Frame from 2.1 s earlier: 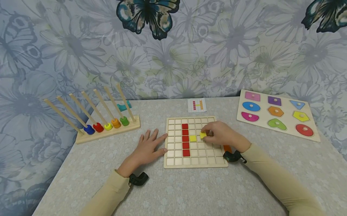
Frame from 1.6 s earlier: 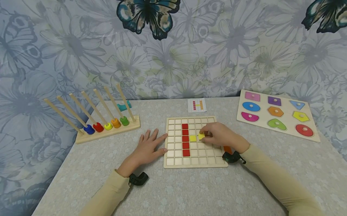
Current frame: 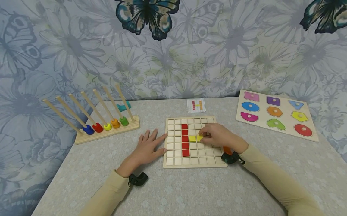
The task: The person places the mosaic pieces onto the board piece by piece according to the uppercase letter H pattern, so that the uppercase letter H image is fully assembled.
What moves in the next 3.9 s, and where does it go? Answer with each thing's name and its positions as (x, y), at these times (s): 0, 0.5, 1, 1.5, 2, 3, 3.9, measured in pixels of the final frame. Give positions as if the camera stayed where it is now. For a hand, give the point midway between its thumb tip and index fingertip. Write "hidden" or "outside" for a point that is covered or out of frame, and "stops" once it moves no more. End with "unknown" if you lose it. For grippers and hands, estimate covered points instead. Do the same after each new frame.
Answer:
right hand: (195, 138) (202, 135) (221, 133) (226, 137) stops

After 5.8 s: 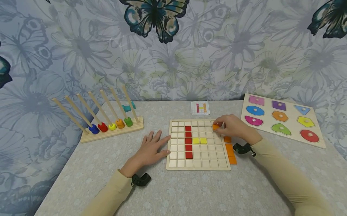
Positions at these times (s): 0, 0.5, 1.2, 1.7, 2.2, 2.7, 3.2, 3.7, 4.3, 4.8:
orange square tile: (216, 127) (212, 127) (209, 127) stops
right hand: (210, 128) (207, 128) (203, 129) (203, 129) (203, 129) (214, 131) (222, 138) stops

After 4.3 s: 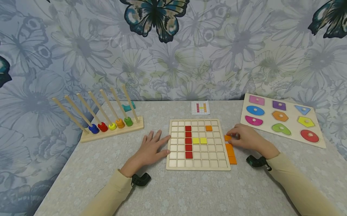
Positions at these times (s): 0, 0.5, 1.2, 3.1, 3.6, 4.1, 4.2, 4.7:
orange square tile: (228, 138) (229, 138) (229, 136) (222, 132) (217, 133) (214, 133) (213, 133) (210, 134)
right hand: (224, 139) (224, 139) (224, 138) (217, 133) (212, 134) (208, 134) stops

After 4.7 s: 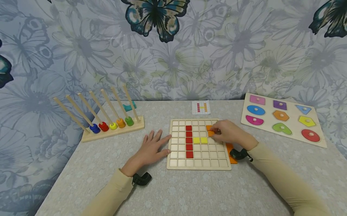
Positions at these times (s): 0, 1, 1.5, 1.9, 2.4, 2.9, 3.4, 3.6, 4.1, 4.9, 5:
right hand: (207, 134) (206, 135) (211, 134) (221, 138) (227, 143) (228, 145) (227, 144) (225, 144) (225, 144) (228, 143) (228, 142)

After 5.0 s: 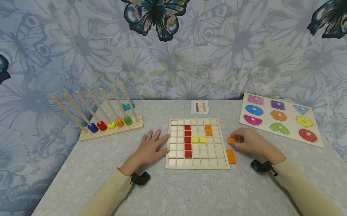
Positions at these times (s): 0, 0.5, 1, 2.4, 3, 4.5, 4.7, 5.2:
orange square tile: (231, 140) (225, 138) (217, 138) (211, 139) stops
right hand: (227, 142) (220, 140) (212, 139) (206, 140) (205, 141) (229, 145) (230, 148) (228, 151)

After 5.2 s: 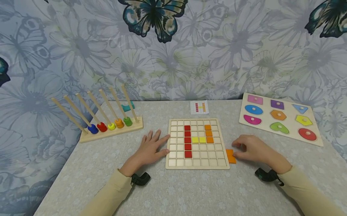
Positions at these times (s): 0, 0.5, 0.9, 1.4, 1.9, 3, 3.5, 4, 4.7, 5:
orange square tile: (229, 153) (229, 153) (229, 152) (230, 151) (231, 150) (231, 146) (224, 143) (218, 144) (213, 145) (212, 146)
right hand: (228, 151) (227, 151) (225, 152) (224, 152) (226, 151) (226, 147) (219, 145) (211, 146) (208, 147) (207, 147)

